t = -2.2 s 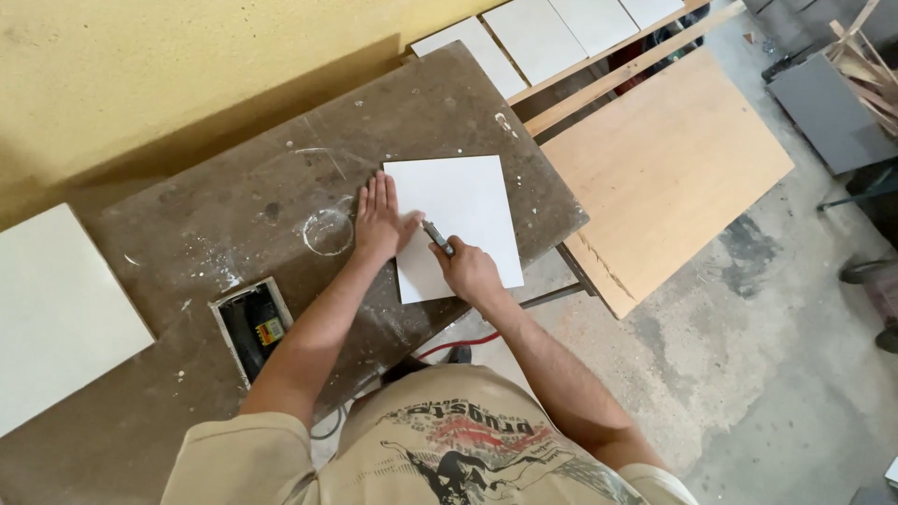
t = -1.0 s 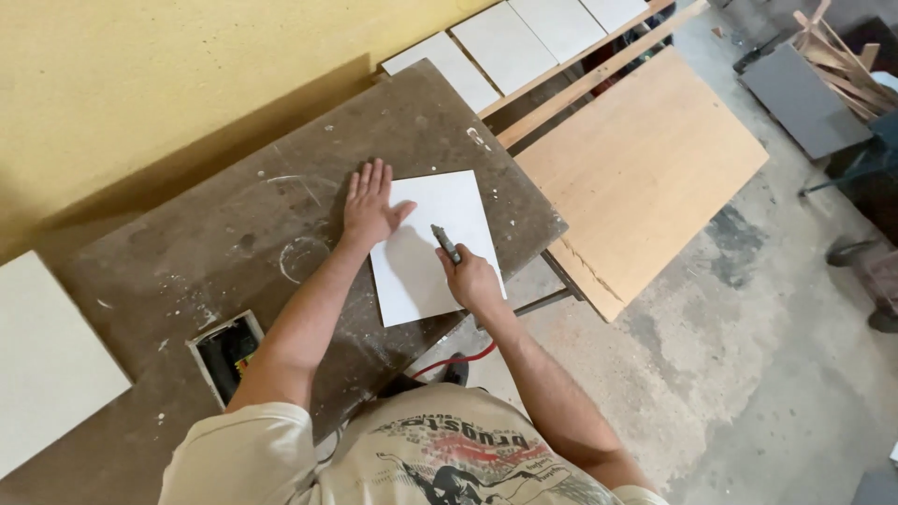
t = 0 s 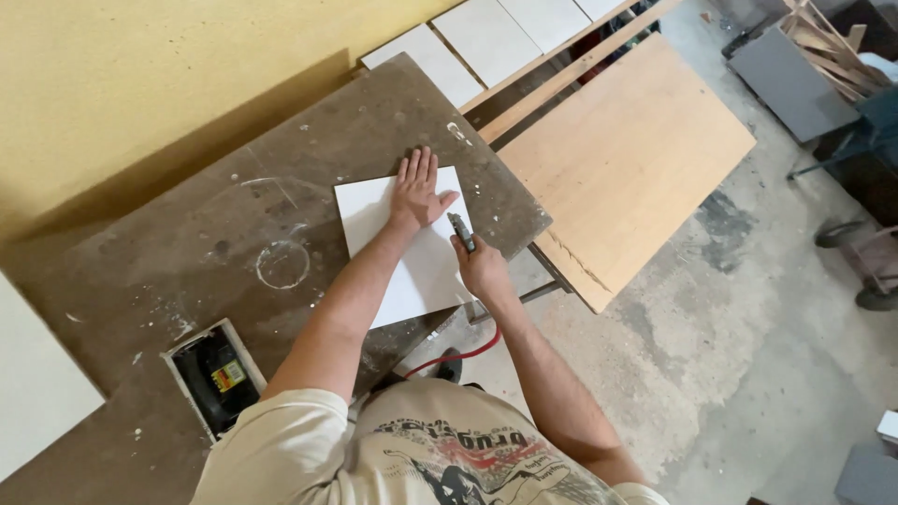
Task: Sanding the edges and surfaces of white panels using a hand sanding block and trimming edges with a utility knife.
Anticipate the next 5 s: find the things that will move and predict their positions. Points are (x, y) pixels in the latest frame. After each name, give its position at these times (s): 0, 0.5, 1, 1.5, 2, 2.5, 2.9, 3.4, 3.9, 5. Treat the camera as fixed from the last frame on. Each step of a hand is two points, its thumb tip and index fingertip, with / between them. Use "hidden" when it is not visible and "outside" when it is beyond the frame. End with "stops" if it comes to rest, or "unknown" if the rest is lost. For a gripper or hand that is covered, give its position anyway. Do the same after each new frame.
grey air blow gun with red hose: (462, 231) (478, 285) (432, 296) (498, 300) (386, 280) (278, 267) (281, 277) stops
white panel: (407, 247) (407, 247) (407, 247) (407, 247) (407, 247) (407, 247) (410, 244) (230, 372) outside outside
left hand: (459, 193)/(433, 158) (486, 299)/(478, 257) (397, 203)/(359, 172) (486, 297)/(458, 250) (407, 340)/(401, 332) (314, 314)/(302, 332) (316, 325)/(294, 338) (252, 497)/(267, 486) outside outside
right hand: (453, 239)/(465, 258) (471, 296)/(483, 296) (427, 308)/(443, 310) (488, 310)/(504, 310) (395, 274)/(370, 299) (490, 291)/(489, 290) (471, 282)/(473, 282) (347, 421)/(338, 403) outside outside

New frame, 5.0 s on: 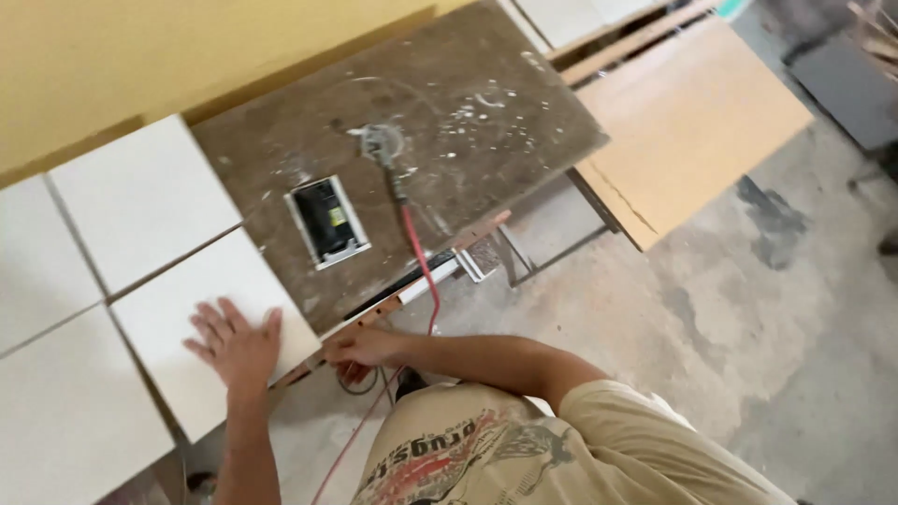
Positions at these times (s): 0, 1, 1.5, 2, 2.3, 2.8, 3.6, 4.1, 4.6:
left hand: (276, 309)/(222, 303) (788, 302)/(794, 266) outside outside outside outside outside outside (843, 2)/(831, 25)
right hand: (322, 353)/(329, 361) (886, 303)/(825, 275) (859, 238)/(860, 232) outside outside/(889, 35) outside outside outside outside

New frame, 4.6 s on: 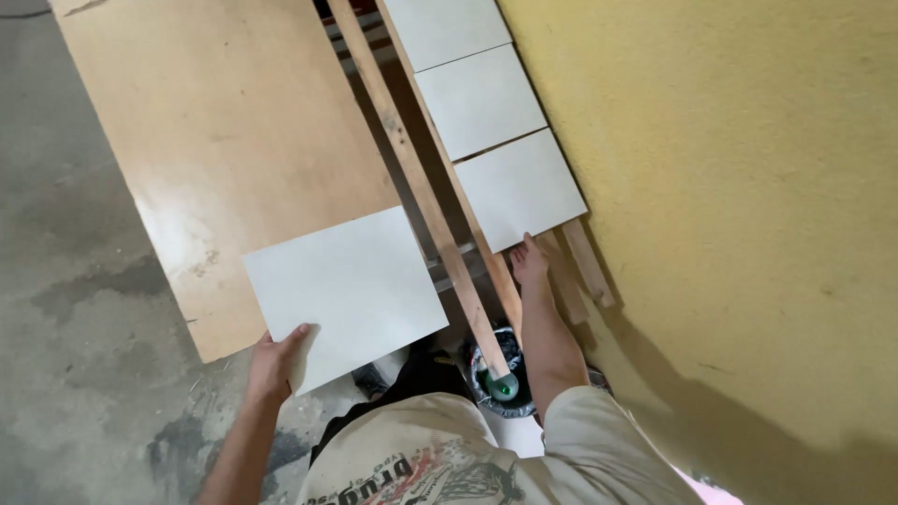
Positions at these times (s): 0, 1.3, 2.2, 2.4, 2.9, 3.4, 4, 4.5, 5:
white panel: (347, 297) outside outside outside outside outside outside outside outside
white panel: (521, 189) (282, 201) (127, 13) (133, 19) (126, 24) stops
left hand: (308, 324)/(296, 328) outside outside outside outside outside outside outside outside
right hand: (526, 226)/(522, 237) (290, 232)/(304, 238) (108, 18)/(142, 53) (116, 35)/(149, 72) outside outside outside outside outside

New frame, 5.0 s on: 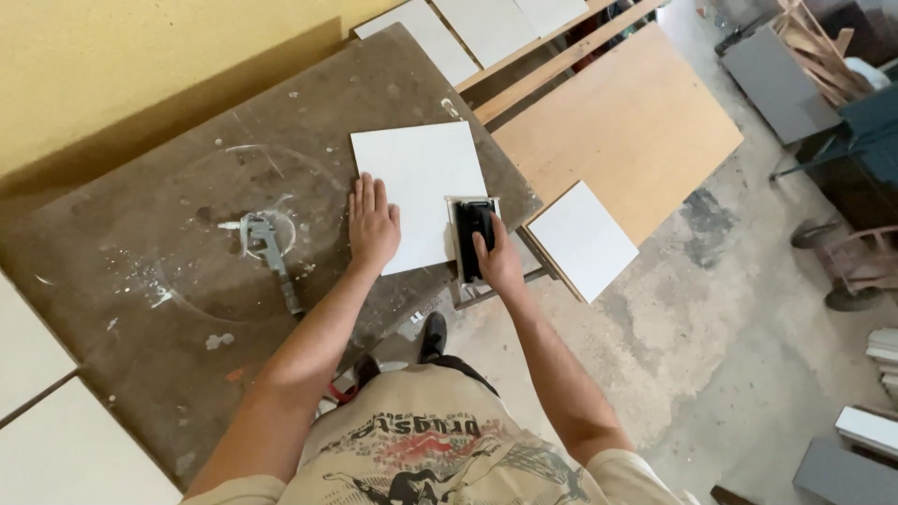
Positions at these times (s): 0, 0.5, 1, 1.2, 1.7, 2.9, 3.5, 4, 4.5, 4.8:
black hand sanding block: (474, 238) (460, 187) (438, 197) (423, 198) (393, 181) (381, 142) (381, 152) (485, 228) (567, 230) (577, 247)
left hand: (397, 203)/(382, 180) (395, 203)/(383, 180) (388, 204)/(375, 182) (389, 202)/(372, 182) (383, 202)/(360, 183) (387, 204)/(374, 181) (394, 202)/(370, 176) (392, 203)/(381, 184) (391, 205)/(377, 185) (462, 230)/(442, 193)
right hand: (477, 229)/(491, 211) (464, 184)/(476, 167) (439, 192)/(452, 173) (424, 196)/(436, 176) (396, 181)/(404, 159) (387, 138)/(396, 120) (385, 154)/(394, 134) (500, 223)/(507, 209) (615, 235)/(594, 226) (584, 250)/(561, 242)

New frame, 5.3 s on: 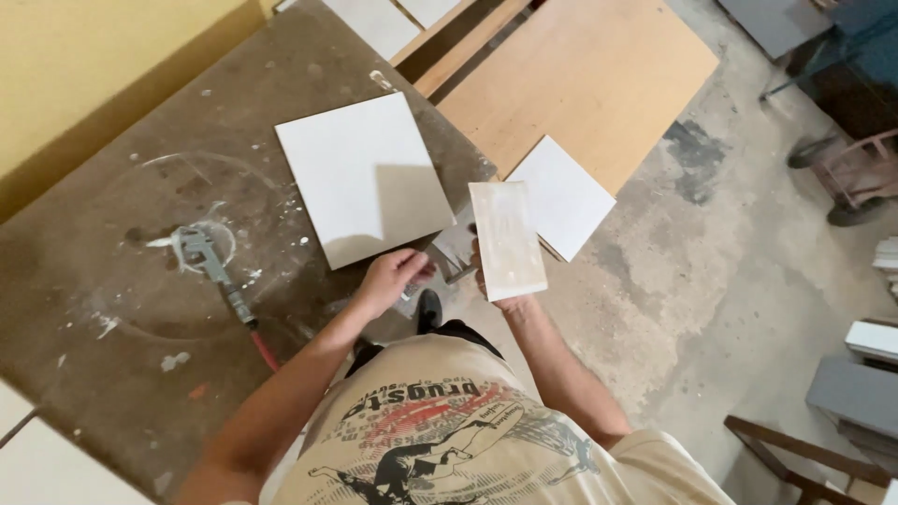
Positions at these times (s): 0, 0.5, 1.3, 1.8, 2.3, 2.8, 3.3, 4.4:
grey air blow gun with red hose: (206, 258) (213, 260) (553, 332) outside (643, 449) (657, 438) (677, 420) (641, 430)
black hand sanding block: (507, 240) (212, 332) (394, 276) (646, 361) (658, 382) (644, 387) (632, 392) (631, 368)
left hand: (429, 263)/(432, 266) (204, 344)/(221, 335) (362, 296)/(375, 284) (642, 364)/(639, 354) (669, 381)/(659, 365) (655, 385)/(646, 369) (645, 391)/(640, 379) (636, 362)/(633, 350)
right hand: (476, 235)/(449, 237) (269, 334)/(279, 325) (541, 342)/(515, 324) outside/(648, 491) (636, 448)/(625, 464) (651, 430)/(633, 447) (672, 413)/(648, 423) (636, 424)/(624, 443)

